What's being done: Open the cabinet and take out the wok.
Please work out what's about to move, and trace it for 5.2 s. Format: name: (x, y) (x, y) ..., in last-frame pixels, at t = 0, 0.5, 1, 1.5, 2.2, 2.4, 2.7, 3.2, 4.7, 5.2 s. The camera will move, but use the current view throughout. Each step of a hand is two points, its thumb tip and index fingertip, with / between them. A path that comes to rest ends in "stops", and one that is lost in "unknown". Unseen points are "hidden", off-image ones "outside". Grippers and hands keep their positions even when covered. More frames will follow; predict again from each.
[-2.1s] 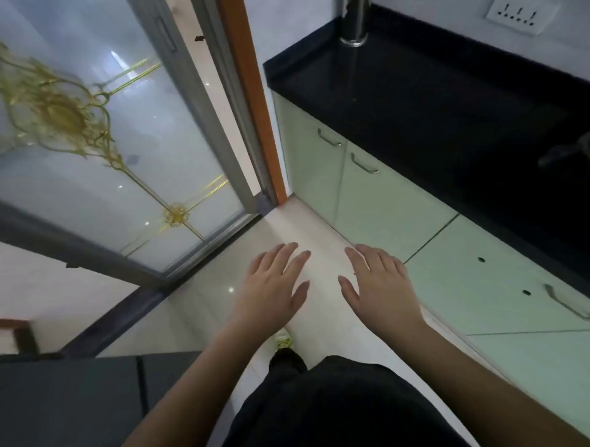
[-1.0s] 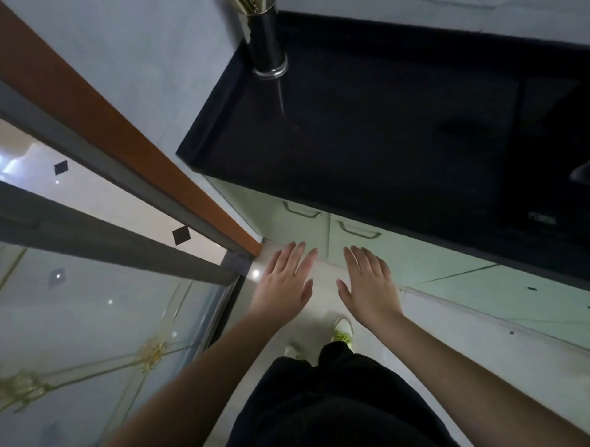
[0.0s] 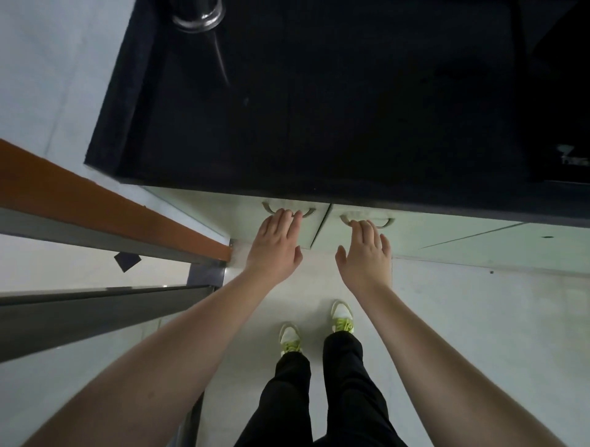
pale green cabinet door: (256, 214) (245, 235) (228, 243) (218, 236) (205, 249) (205, 254) (191, 262) (174, 260) (166, 263) (166, 263)
pale green cabinet door: (401, 232) (404, 245) (424, 266) (426, 280) (449, 283) (456, 278) (466, 298) stops
black wok with long handle: hidden (361, 262) (361, 262) (361, 262) (361, 262) (361, 262) (361, 262) (361, 262) (361, 262) (334, 242)
left hand: (297, 247)/(295, 211) (284, 295)/(276, 263) (274, 299)/(248, 300) (278, 304)/(284, 265) (281, 333)/(271, 294) (245, 354)/(239, 319) (193, 362)/(190, 327) (141, 366)/(139, 336) (335, 236)/(328, 217) (329, 223)/(324, 205)
right hand: (343, 245)/(356, 221) (349, 287)/(366, 277) (379, 329)/(394, 344) (427, 379)/(443, 337) (506, 428)/(534, 394) (457, 410)/(474, 371) (362, 381)/(372, 342) (247, 365)/(258, 328) (367, 240)/(381, 223) (359, 210)/(367, 200)

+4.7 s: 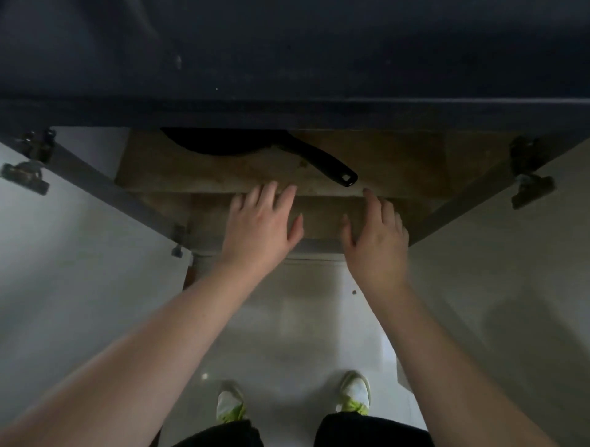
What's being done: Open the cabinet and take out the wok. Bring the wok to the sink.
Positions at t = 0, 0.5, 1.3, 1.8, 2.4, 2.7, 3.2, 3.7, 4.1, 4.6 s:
black wok with long handle: (226, 139) (225, 136) (248, 164) (249, 175) (285, 210) (282, 268) outside hidden hidden hidden
left hand: (296, 215)/(285, 188) (290, 202)/(282, 177) (268, 239)/(261, 227) (257, 241)/(252, 237) (312, 334)/(308, 350) outside unknown
right hand: (347, 219)/(367, 193) (333, 178)/(345, 166) (299, 247)/(304, 238) (285, 238)/(291, 241) (306, 434)/outside outside unknown

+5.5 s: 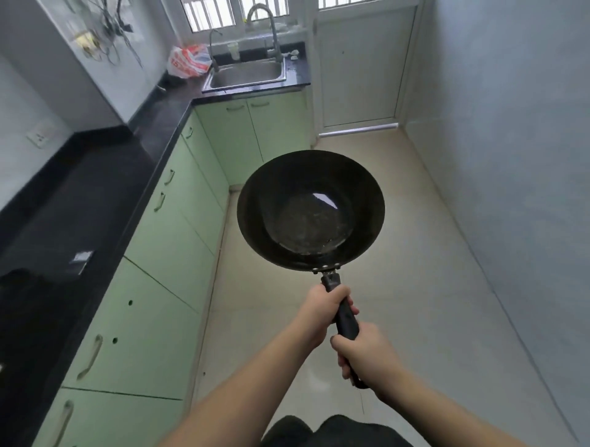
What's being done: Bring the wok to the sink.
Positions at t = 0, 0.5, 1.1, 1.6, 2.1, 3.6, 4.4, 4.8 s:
black wok with long handle: (311, 211) (233, 162) (234, 116) (247, 83) (227, 71) (240, 42) (244, 59) (244, 63)
left hand: (347, 294)/(349, 299) (273, 217)/(272, 218) (266, 160)/(266, 159) (274, 117)/(272, 115) (252, 98)/(252, 97) (257, 61)/(256, 60) (253, 72)/(250, 73) (250, 73)/(249, 75)
right hand: (338, 344)/(340, 346) (265, 238)/(266, 239) (258, 168)/(258, 167) (265, 117)/(268, 122) (245, 94)/(247, 102) (255, 58)/(252, 64) (248, 68)/(244, 70) (250, 72)/(244, 76)

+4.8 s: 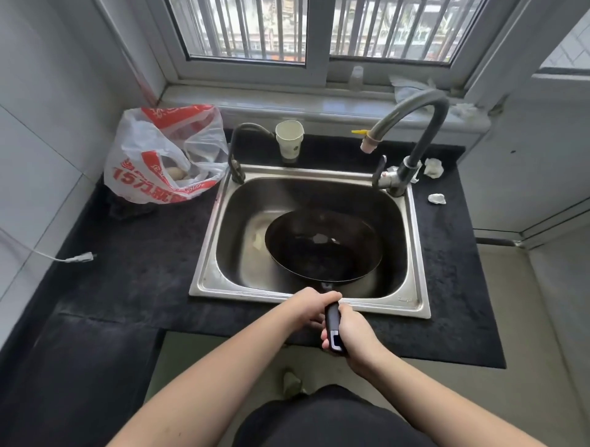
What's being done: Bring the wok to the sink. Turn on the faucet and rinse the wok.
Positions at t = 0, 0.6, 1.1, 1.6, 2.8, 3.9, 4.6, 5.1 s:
black wok with long handle: (324, 246) (327, 245) (340, 243) (339, 243) (341, 243) (334, 239) (329, 237) (328, 233)
metal faucet lever: (379, 172) (379, 172) (382, 170) (375, 169) (364, 165) stops
left hand: (339, 293)/(334, 307) (336, 305)/(333, 313) (334, 313)/(330, 316) (319, 320)/(317, 325) (322, 320)/(317, 325) (328, 336)/(322, 343) (323, 338)/(319, 344) (327, 346)/(321, 353)
right hand: (340, 303)/(322, 323) (399, 249)/(393, 268) (391, 178)/(386, 167) (374, 175)/(375, 158) (368, 169)/(370, 171) stops

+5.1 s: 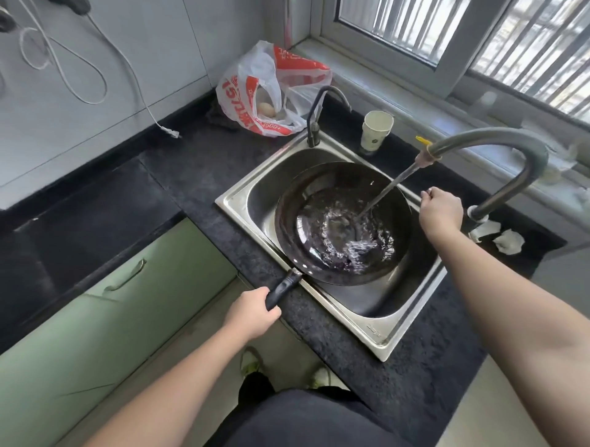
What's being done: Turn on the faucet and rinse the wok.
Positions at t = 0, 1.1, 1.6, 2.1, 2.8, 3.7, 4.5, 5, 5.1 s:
black wok with long handle: (344, 223) (342, 227) (347, 225) (352, 234) (336, 221) (340, 223) (336, 221) (347, 230) (346, 229)
left hand: (276, 307)/(267, 308) (274, 301)/(268, 301) (274, 302)/(266, 303) (273, 297)/(265, 296) (279, 303)/(270, 305) (279, 303)/(269, 303) (281, 306)/(272, 305) (279, 298)/(266, 301) (278, 299)/(266, 301)

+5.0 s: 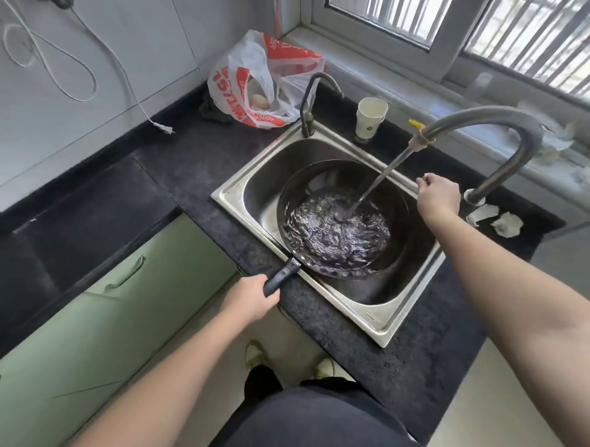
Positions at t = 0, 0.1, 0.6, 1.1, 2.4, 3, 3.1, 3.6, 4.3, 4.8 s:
black wok with long handle: (343, 218) (342, 218) (338, 215) (340, 216) (335, 214) (336, 198) (338, 200) (345, 209) (356, 204) (364, 224)
left hand: (277, 289)/(264, 293) (277, 290)/(265, 292) (279, 292)/(267, 297) (281, 287)/(265, 295) (305, 301)/(299, 306) (280, 269)/(267, 276) (272, 262)/(258, 266) (272, 253)/(262, 250) (291, 223)/(270, 225) (306, 230)/(289, 224)

